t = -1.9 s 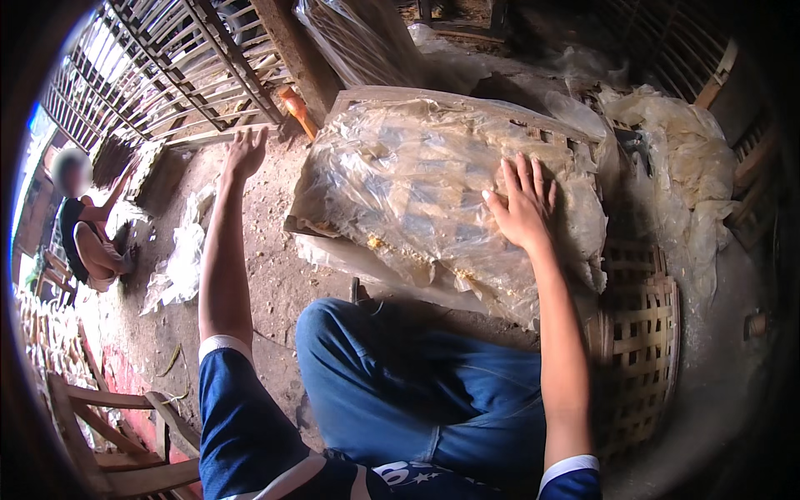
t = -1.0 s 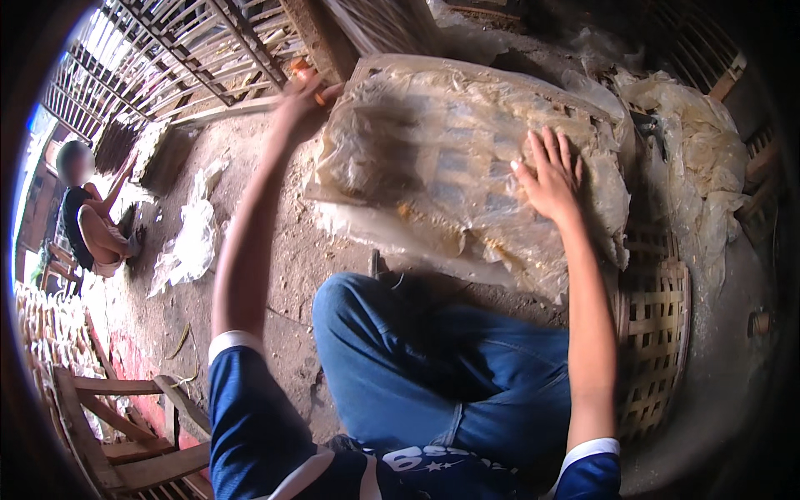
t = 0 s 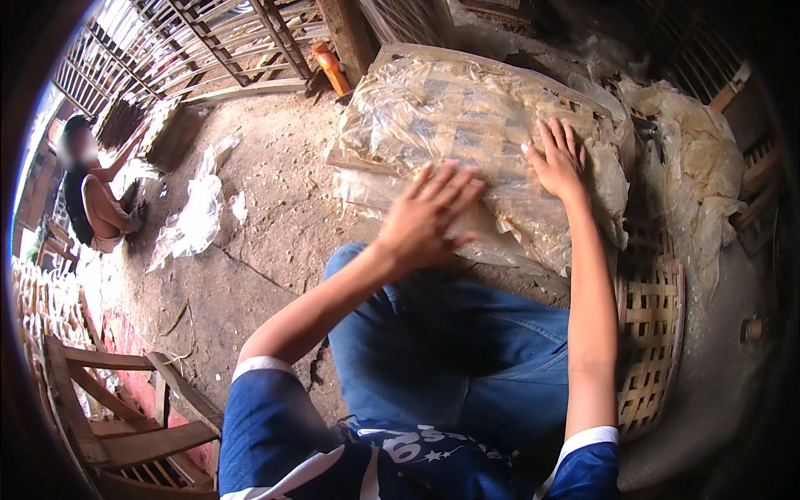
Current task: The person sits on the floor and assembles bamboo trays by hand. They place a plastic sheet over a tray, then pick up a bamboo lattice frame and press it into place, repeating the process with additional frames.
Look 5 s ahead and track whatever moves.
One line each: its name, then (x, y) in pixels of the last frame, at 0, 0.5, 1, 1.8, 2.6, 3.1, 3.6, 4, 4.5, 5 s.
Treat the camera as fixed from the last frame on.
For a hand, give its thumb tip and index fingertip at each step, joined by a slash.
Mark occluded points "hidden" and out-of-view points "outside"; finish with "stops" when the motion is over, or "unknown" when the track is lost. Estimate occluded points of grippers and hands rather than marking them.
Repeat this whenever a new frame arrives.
crumpled translucent plastic sheet: (478, 140) (477, 150) (481, 154) (489, 146) (495, 144) (511, 140) (505, 144) (494, 142) (492, 134) (503, 140)
left hand: (473, 232)/(482, 183) (328, 183)/(315, 148) (281, 176)/(270, 167) (457, 139)/(447, 109) (452, 118)/(442, 90) (495, 177)/(504, 145) (489, 178)/(494, 147) (276, 170)/(268, 157) (477, 224)/(493, 189) (388, 167)/(396, 138)
right hand: (525, 148)/(543, 121) (526, 148)/(542, 121) (522, 148)/(540, 121) (550, 154)/(564, 128) (545, 214)/(550, 182) (492, 229)/(508, 186) (558, 208)/(582, 179) (506, 200)/(524, 169) (508, 200)/(526, 169) (516, 212)/(532, 177)

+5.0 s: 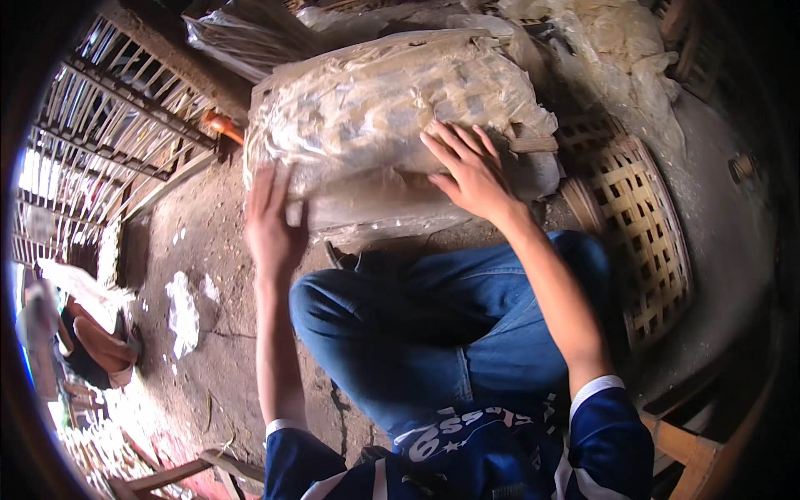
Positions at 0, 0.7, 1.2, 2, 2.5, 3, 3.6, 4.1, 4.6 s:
crumpled translucent plastic sheet: (394, 112) (402, 118) (397, 116) (394, 133) (399, 117) (402, 125) (390, 131) (393, 121) (402, 109)
woven bamboo tray: (396, 112) (396, 112) (396, 112) (396, 112) (396, 112) (396, 112) (385, 129) (393, 124) (406, 120)
left hand: (295, 194)/(289, 165) (325, 164)/(308, 139) (381, 114)/(368, 84) (368, 130)/(356, 98) (371, 127)/(358, 95) (230, 153)/(220, 143) (255, 137)/(249, 148) (250, 125)/(254, 133) (209, 245)/(215, 241)
right hand: (434, 172)/(431, 132) (491, 241)/(493, 194) (408, 130)/(414, 93) (476, 71)/(489, 55) (387, 130)/(385, 96) (562, 100)/(575, 85) (533, 77)/(534, 85) (528, 69)/(531, 74) (607, 275)/(627, 253)

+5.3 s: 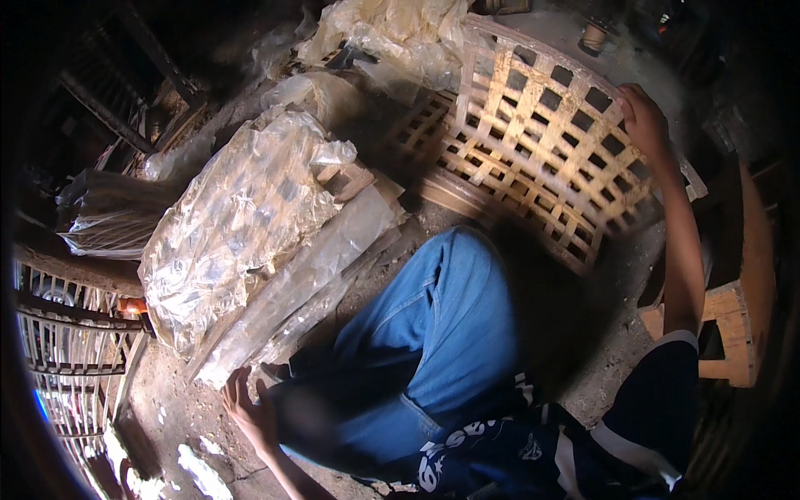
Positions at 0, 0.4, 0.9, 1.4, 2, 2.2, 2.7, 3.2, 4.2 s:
bamboo lattice frame: (560, 135) (553, 156) (559, 158) (560, 143) (473, 50) (448, 85) (305, 239) (406, 183) (426, 200)
left hand: (252, 380)/(245, 371) (263, 393)/(261, 385) (247, 402)/(259, 393) (272, 445)/(262, 428) (177, 308)/(152, 277) (227, 248)/(217, 206) (296, 249)/(306, 270) (284, 253)/(296, 280) (273, 254)/(297, 266)
right hand: (619, 101)/(617, 91) (617, 123)/(616, 114) (611, 126)/(615, 115) (608, 117)/(616, 104) outside (633, 23)/outside (590, 78)/(571, 54) (486, 201)/(492, 172) (532, 248)/(539, 237)

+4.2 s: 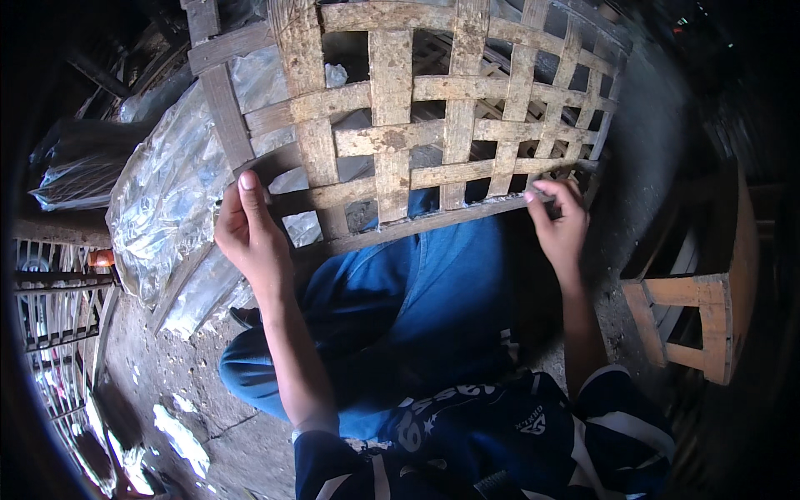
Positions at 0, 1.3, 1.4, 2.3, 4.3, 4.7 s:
bamboo lattice frame: (431, 110) (438, 121) (439, 122) (441, 113) (444, 124) (454, 115)
left hand: (242, 176)/(270, 192) (261, 194)/(272, 215) (265, 195)/(272, 218) (246, 185)/(271, 211) (251, 196)/(270, 204) (263, 194)/(272, 204)
right hand: (528, 195)/(537, 184) (487, 205)/(497, 198) (488, 203)/(496, 199) (600, 200)/(599, 207) (503, 210)/(506, 202) (501, 203)/(504, 199)

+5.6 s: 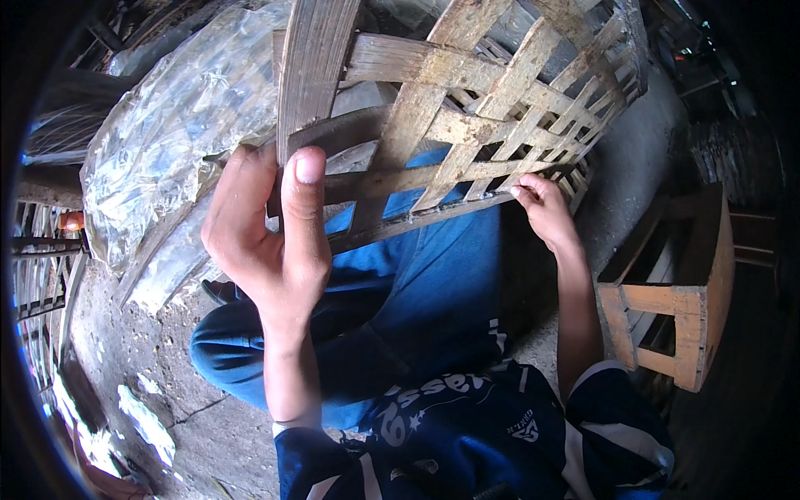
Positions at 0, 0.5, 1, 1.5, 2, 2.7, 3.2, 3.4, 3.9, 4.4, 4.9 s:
bamboo lattice frame: (500, 100) (473, 92) (475, 97) (500, 90) (496, 92) (511, 96) (485, 94) (485, 96) (505, 93) (526, 90) (518, 70)
left hand: (300, 149)/(296, 173) (275, 134)/(288, 162) (271, 141)/(288, 163) (311, 145)/(298, 165) (304, 144)/(294, 169) (343, 139)/(329, 152) (324, 134)/(319, 153) (325, 134)/(321, 150) (356, 135)/(336, 160) (393, 158)/(369, 169) (377, 148)/(356, 158)
right hand: (510, 189)/(509, 189) (558, 211)/(557, 210) (508, 215)/(503, 183) (490, 199)/(490, 191) (485, 197)/(485, 194) (512, 195)/(505, 195) (559, 258)/(565, 257) (568, 242)/(571, 237) (448, 222)/(462, 209) (447, 215)/(456, 211) (464, 207)/(464, 208)

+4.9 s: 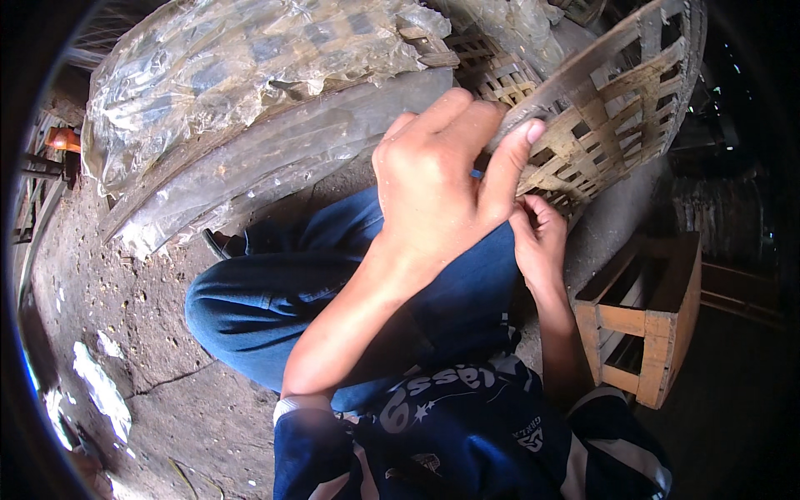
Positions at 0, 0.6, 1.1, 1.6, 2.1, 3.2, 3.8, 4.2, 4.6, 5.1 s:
bamboo lattice frame: (606, 110) (592, 119) (580, 121) (577, 120) (581, 123) (595, 130) (571, 134) (573, 132) (579, 127) (566, 114)
left hand: (528, 130)/(497, 131) (477, 102)/(447, 114) (483, 106)/(454, 117) (488, 111)/(459, 123) (494, 116)/(464, 128) (518, 128)/(485, 131) (470, 98)/(443, 116) (457, 95)/(430, 124) (439, 91)/(414, 136) (420, 90)/(403, 135)
right hand: (509, 203)/(506, 205) (557, 271)/(559, 267) (491, 222)/(488, 204) (488, 211)/(495, 202) (495, 211)/(506, 203) (507, 207)/(508, 207) (561, 263)/(566, 257) (497, 246)/(508, 235) (471, 236)/(481, 237) (563, 260)/(576, 251)

